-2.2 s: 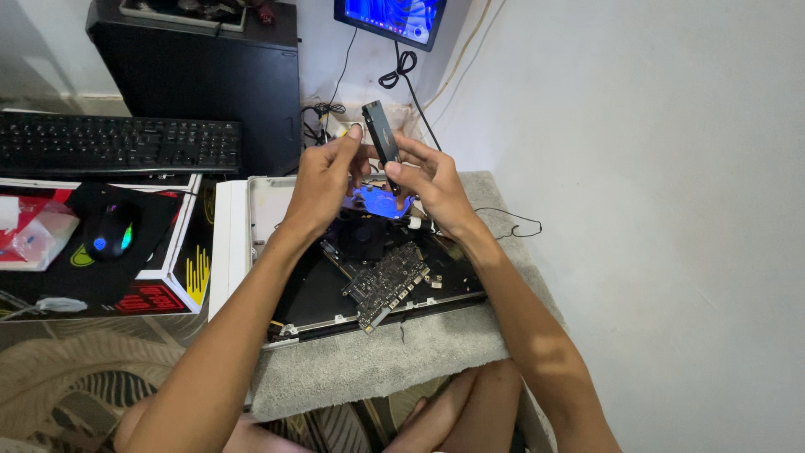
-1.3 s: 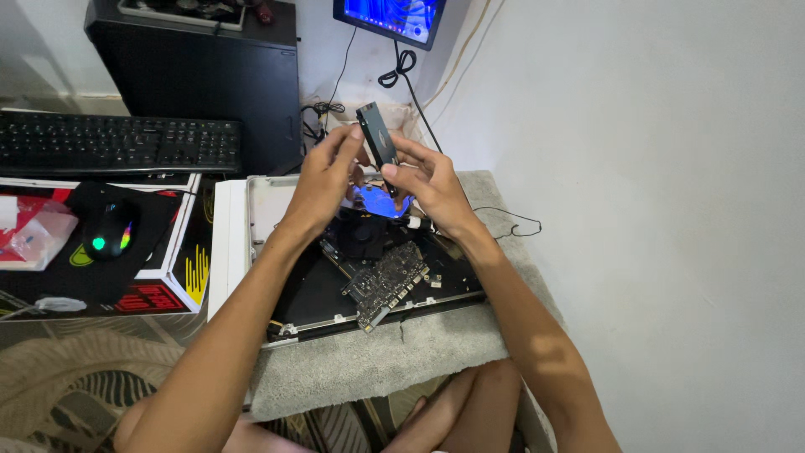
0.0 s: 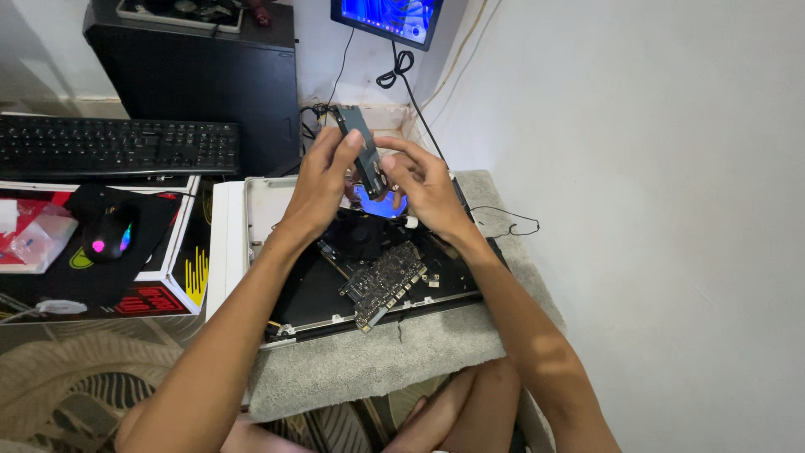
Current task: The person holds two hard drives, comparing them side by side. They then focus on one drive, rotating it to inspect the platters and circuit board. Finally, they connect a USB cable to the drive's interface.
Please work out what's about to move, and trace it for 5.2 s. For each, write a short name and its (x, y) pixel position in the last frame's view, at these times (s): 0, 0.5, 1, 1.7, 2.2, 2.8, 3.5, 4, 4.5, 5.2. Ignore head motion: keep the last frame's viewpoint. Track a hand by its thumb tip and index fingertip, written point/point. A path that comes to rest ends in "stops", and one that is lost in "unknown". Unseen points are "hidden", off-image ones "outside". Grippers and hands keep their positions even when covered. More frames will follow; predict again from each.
2.5-inch hard drive with green circuit board: (362, 152) (362, 153) (358, 151) (357, 150) (358, 150) (355, 149) (343, 148) stops
left hand: (355, 133)/(360, 157) (352, 130)/(360, 156) (349, 126)/(364, 138) (354, 128)/(370, 138) (352, 129)/(366, 141) (354, 127)/(369, 134) (342, 123)/(351, 122) stops
right hand: (385, 162)/(375, 139) (389, 157)/(376, 144) (387, 156)/(375, 146) (385, 156)/(374, 150) (385, 157)/(373, 150) (380, 159)/(372, 151) (434, 153)/(417, 142) (431, 155)/(415, 150) stops

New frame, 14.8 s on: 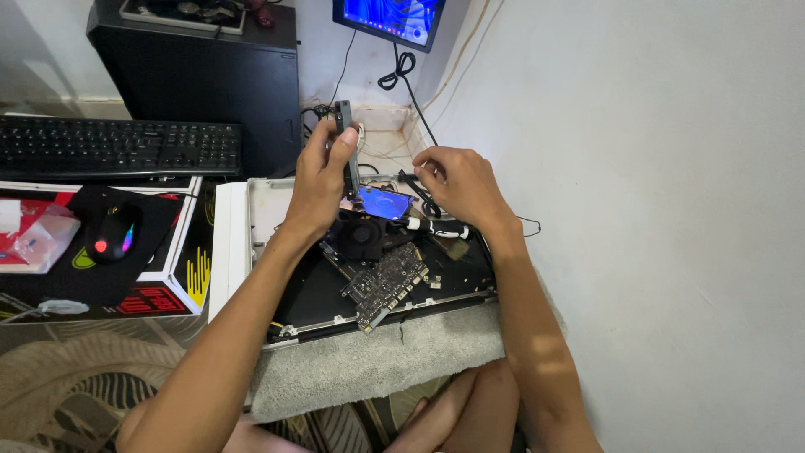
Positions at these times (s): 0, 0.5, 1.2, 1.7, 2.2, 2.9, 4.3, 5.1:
right hand: (420, 174)/(416, 167) (419, 174)/(415, 167) (419, 173)/(415, 165) (418, 175)/(414, 167) (420, 175)/(418, 165) (417, 212)/(419, 202) (426, 183)/(422, 181) (438, 180)/(438, 184)

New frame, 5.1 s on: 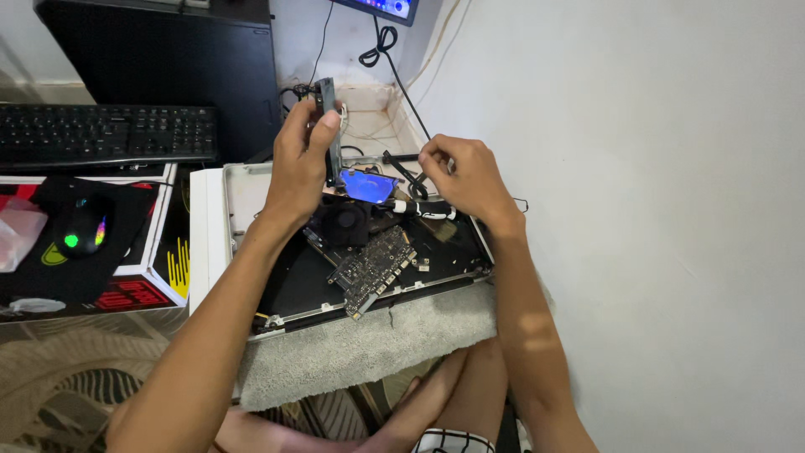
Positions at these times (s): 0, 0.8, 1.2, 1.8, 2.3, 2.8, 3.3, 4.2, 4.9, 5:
2.5-inch hard drive with green circuit board: (331, 133) (331, 136) (331, 136) (331, 136) (332, 136) (331, 135) (332, 135) (333, 135) (346, 149) (344, 146)
black and white screwdriver: (424, 209) (421, 207) (428, 198) (428, 161) (414, 166) (414, 166) (414, 166) (418, 166) (391, 149) (391, 150)
left hand: (332, 110)/(340, 105) (333, 114)/(340, 107) (336, 116)/(339, 109) (335, 115)/(340, 107) (336, 116)/(341, 111) (332, 116)/(339, 110) (336, 116)/(341, 109) (330, 113)/(345, 103) (342, 134)/(373, 124) (333, 123)/(372, 122)
right hand: (422, 161)/(422, 165) (405, 223)/(399, 204) (416, 211)/(401, 201) (430, 156)/(401, 129) (395, 154)/(373, 131) (396, 155)/(375, 131) (396, 154)/(375, 132) (400, 152)/(387, 135) (419, 106)/(421, 100) (420, 104)/(423, 101)

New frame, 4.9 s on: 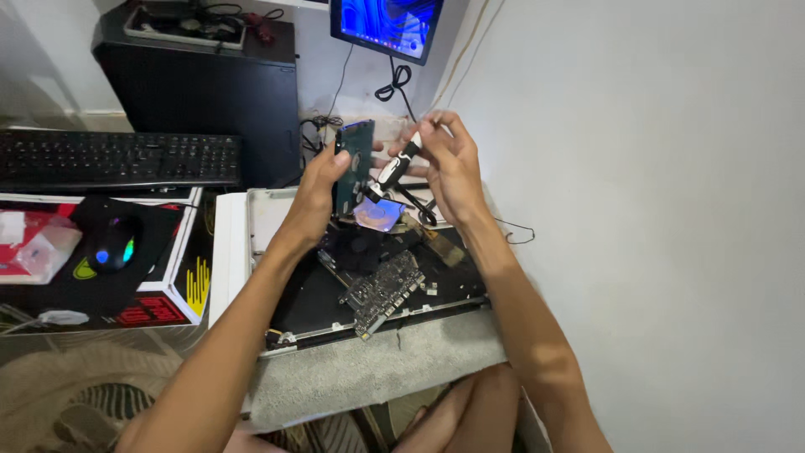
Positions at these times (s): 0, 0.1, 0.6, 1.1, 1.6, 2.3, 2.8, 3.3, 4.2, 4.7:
2.5-inch hard drive with green circuit board: (353, 166) (351, 162) (354, 170) (361, 177) (362, 178) (363, 178) (358, 176) (344, 159) stops
black and white screwdriver: (396, 166) (397, 167) (402, 146) (405, 143) (404, 145) (404, 146) (398, 142) (373, 114) stops
left hand: (350, 151)/(380, 142) (341, 141)/(379, 140) (341, 133)/(391, 141) (357, 142)/(387, 171) (367, 148)/(383, 173) (374, 151)/(382, 176) (365, 145)/(380, 174) (336, 130)/(371, 139) (330, 126)/(367, 125) (330, 129)/(366, 127)
right hand: (424, 125)/(426, 119) (425, 124)/(428, 121) (428, 120)/(432, 118) (437, 115)/(421, 118) (435, 117)/(426, 123) (437, 119)/(429, 130) (443, 116)/(441, 125) (435, 117)/(435, 121) (433, 118)/(434, 122) (432, 117)/(433, 127)

